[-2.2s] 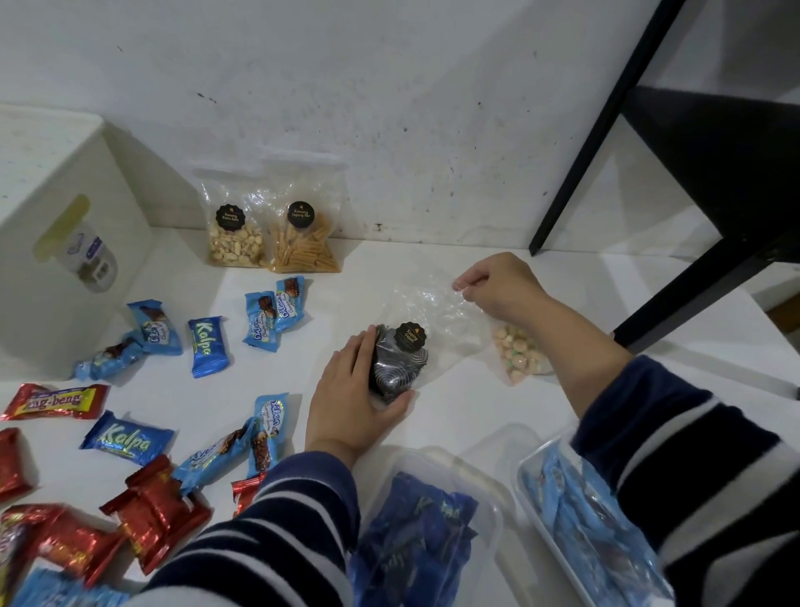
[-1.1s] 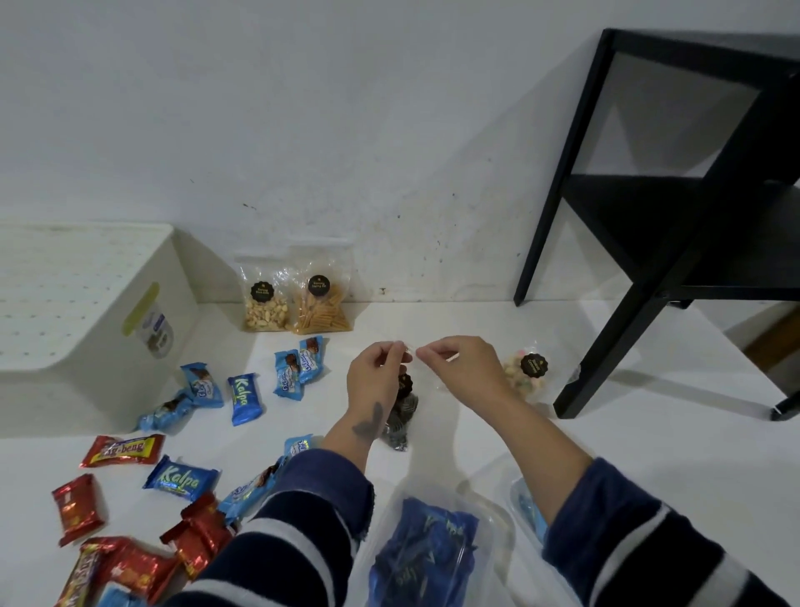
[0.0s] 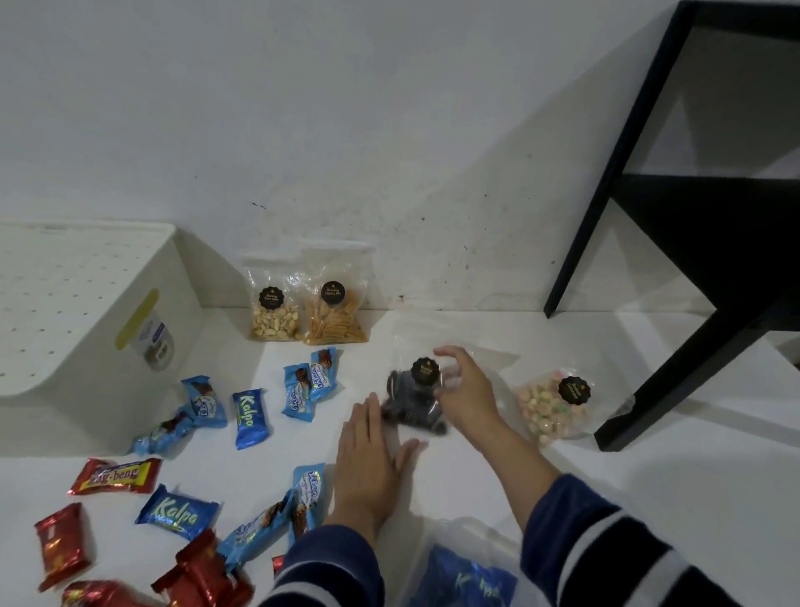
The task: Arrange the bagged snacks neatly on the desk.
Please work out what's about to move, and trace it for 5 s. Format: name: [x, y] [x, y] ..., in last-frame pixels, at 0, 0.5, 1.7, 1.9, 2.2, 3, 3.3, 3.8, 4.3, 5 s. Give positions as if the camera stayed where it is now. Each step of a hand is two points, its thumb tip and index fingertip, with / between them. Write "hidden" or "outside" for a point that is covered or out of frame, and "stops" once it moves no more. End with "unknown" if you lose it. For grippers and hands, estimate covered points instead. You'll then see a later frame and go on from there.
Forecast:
clear bag of dark snacks: [419, 386] [389, 310] stops
clear bag of pastel snacks: [558, 402] [558, 402] [563, 409] [521, 400] [466, 422] [446, 423] stops
left hand: [414, 430]/[373, 388] [409, 440]/[390, 410] [559, 426]/[559, 382] [515, 426]/[510, 372] [465, 452]/[455, 395] [448, 464]/[424, 400] [456, 470]/[425, 397] stops
right hand: [444, 393]/[432, 353] [409, 309]/[398, 275] [566, 362]/[556, 335] [570, 368]/[566, 338] [513, 398]/[519, 395] [497, 380]/[487, 380] [478, 370]/[479, 374] [472, 370]/[470, 370] [463, 363]/[459, 364] [452, 352]/[447, 360]

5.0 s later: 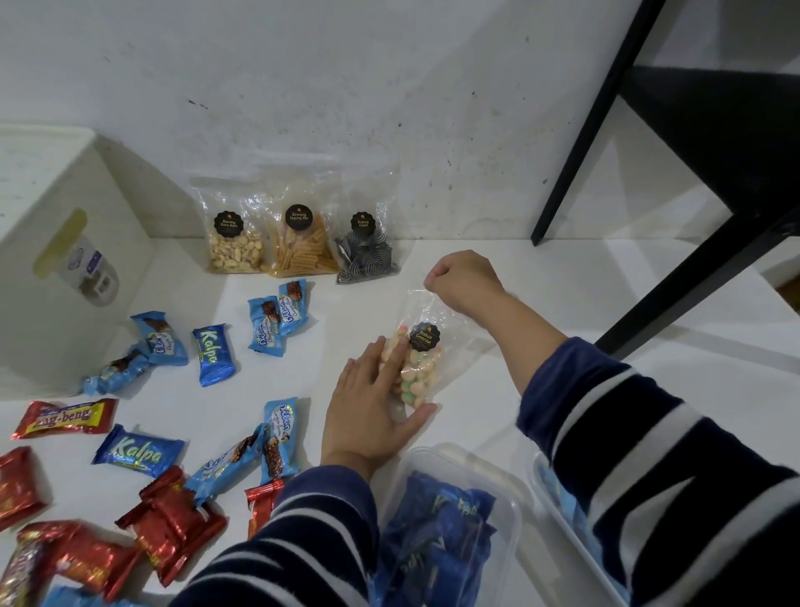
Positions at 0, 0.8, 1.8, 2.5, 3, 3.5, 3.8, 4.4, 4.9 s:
clear bag of pastel snacks: [422, 353] [421, 352] [421, 367] [412, 371] [408, 356] [428, 362] [426, 363] [424, 360] [420, 365]
left hand: [435, 399]/[403, 331] [432, 400]/[402, 332] [416, 318]/[421, 326] [408, 315]/[408, 322] [434, 347]/[392, 301] [423, 409]/[407, 331] [420, 408]/[401, 346] [426, 411]/[401, 343] [429, 417]/[400, 351]
right hand: [433, 280]/[427, 289] [457, 301]/[450, 304] [474, 321]/[447, 318] [439, 307]/[426, 317] [463, 309]/[445, 299] [490, 333]/[490, 340] [484, 334]/[488, 340] [474, 316]/[471, 324] [457, 306]/[456, 313]

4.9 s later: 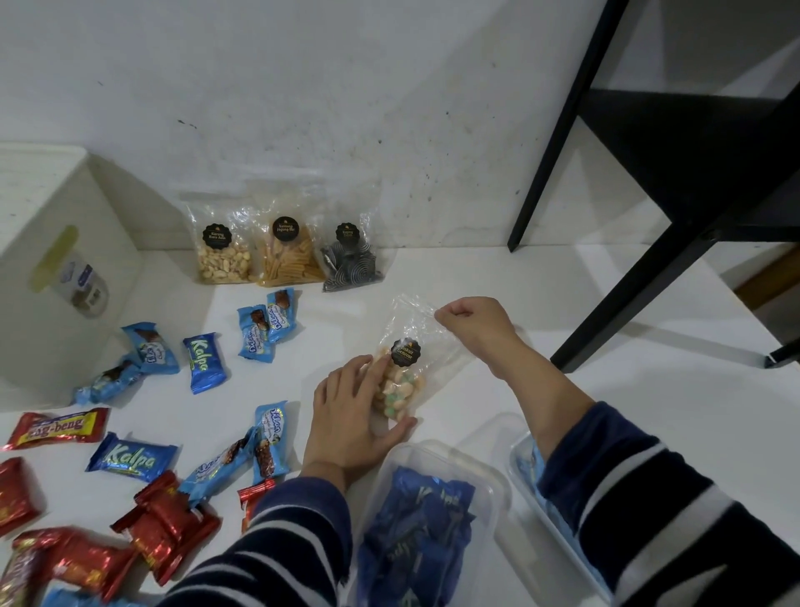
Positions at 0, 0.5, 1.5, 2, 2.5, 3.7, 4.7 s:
clear bag of pastel snacks: [404, 367] [403, 366] [403, 366] [402, 364] [403, 363] [398, 384] [412, 241]
left hand: [413, 415]/[384, 354] [414, 415]/[383, 353] [414, 411]/[385, 345] [414, 412]/[384, 344] [411, 410]/[383, 344] [393, 339]/[388, 328] [391, 406]/[385, 368]
right hand: [437, 310]/[436, 317] [434, 308]/[433, 318] [416, 298]/[417, 313] [406, 290]/[408, 299] [444, 313]/[449, 318] [423, 315]/[417, 325] [441, 240]/[420, 213]

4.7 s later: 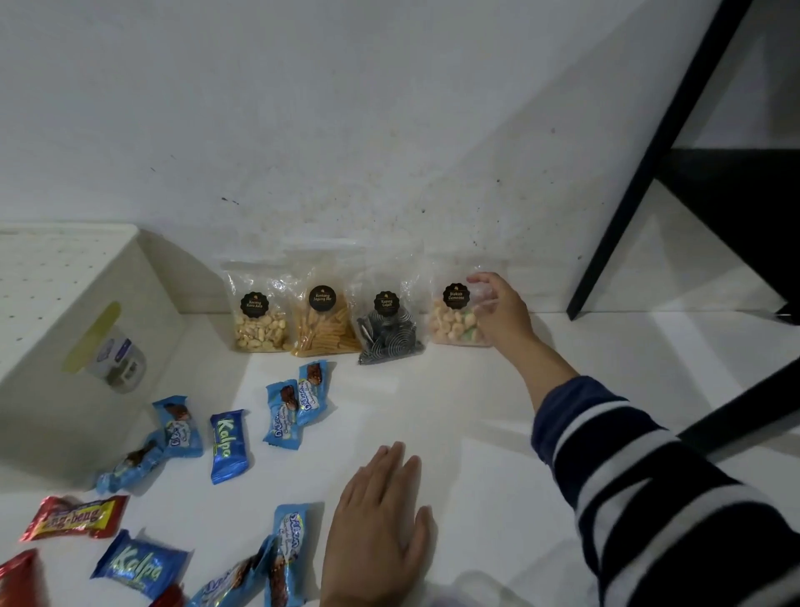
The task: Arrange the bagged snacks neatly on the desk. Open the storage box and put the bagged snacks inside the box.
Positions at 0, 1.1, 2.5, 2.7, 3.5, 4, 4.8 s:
white perforated storage box lid: [40, 278] [40, 278] outside outside outside outside outside
left hand: [429, 518]/[423, 465] outside outside outside outside outside outside
right hand: [489, 312]/[466, 282] outside outside outside outside outside outside

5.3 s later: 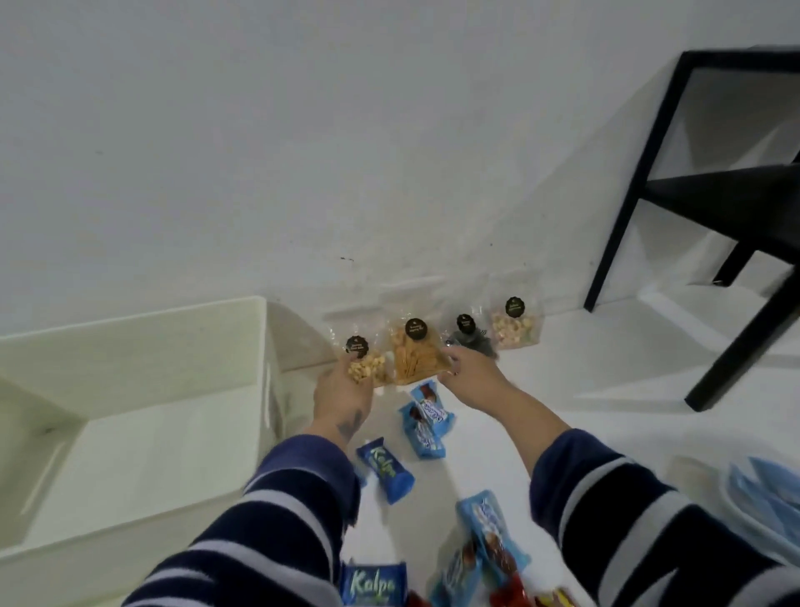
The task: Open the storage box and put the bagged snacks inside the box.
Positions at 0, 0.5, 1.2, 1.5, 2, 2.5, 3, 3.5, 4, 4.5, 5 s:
clear bag of dark snacks: [469, 334] [469, 334] [469, 334] [469, 334] [469, 334] [469, 334] [469, 334] [469, 334] [474, 337] [430, 301] [162, 282]
clear bag of pastel snacks: [514, 322] [514, 322] [514, 322] [514, 322] [514, 322] [514, 322] [514, 322] [521, 323] [514, 330] [492, 293] [262, 260]
clear bag of peanuts: [362, 358] [366, 364] [244, 273] [77, 363] [57, 419] [69, 424] [54, 426] stops
clear bag of orange stick snacks: [418, 347] [405, 354] [324, 262] [181, 324] [159, 401] [140, 415] [127, 408] stops
left hand: [371, 372]/[359, 353] [355, 370]/[343, 329] [223, 282]/[198, 215] [39, 378]/[6, 304] [1, 433]/[17, 363] [33, 438]/[38, 383] [237, 363]/[257, 337] [457, 337]/[452, 317] [473, 353]/[457, 313] [423, 326]/[407, 270] [158, 319]/[116, 240]
right hand: [443, 378]/[440, 353] [422, 349]/[417, 321] [353, 246]/[345, 206] [195, 310]/[181, 268] [164, 395]/[161, 361] [129, 410]/[151, 372] [291, 352]/[297, 328] [540, 328]/[525, 309] [544, 326]/[531, 293] [521, 283]/[507, 244] [269, 245]/[264, 189]

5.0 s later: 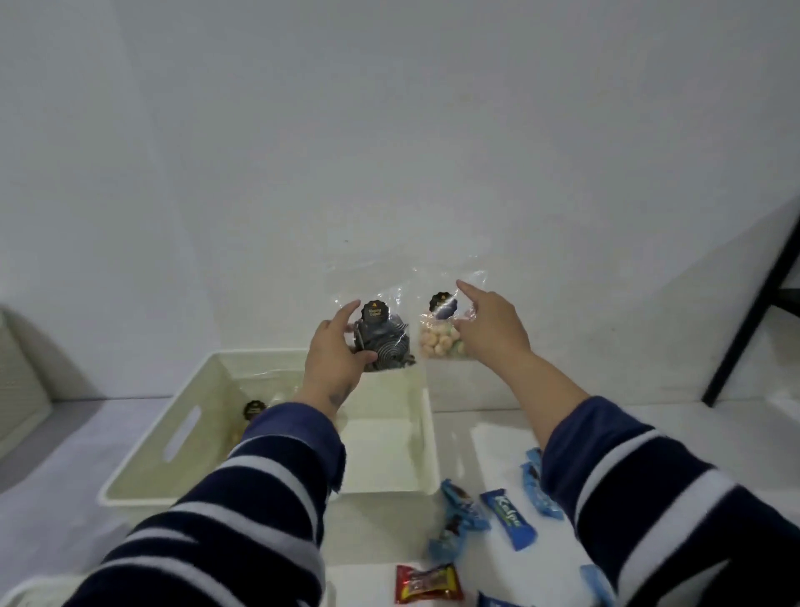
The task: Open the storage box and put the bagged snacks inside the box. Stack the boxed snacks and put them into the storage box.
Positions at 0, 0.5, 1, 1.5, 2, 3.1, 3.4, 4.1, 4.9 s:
clear bag of dark snacks: [380, 332] [341, 407] [348, 421] [354, 426] stops
clear bag of pastel snacks: [444, 324] [382, 409] [389, 417] [406, 435] hidden hidden hidden hidden hidden
clear tub of dark blue snacks: hidden hidden hidden hidden outside outside outside outside [438, 463]
clear tub of light blue snacks: hidden hidden hidden outside outside outside outside outside [427, 373]
left hand: [374, 357]/[358, 300] [329, 429]/[329, 380] [333, 417]/[333, 381] [507, 462]/[499, 429] outside outside outside outside [399, 373]/[373, 328]
right hand: [460, 316]/[459, 276] [400, 402]/[392, 366] [393, 399]/[397, 379] [542, 461]/[530, 439] outside outside outside outside [447, 368]/[476, 316]

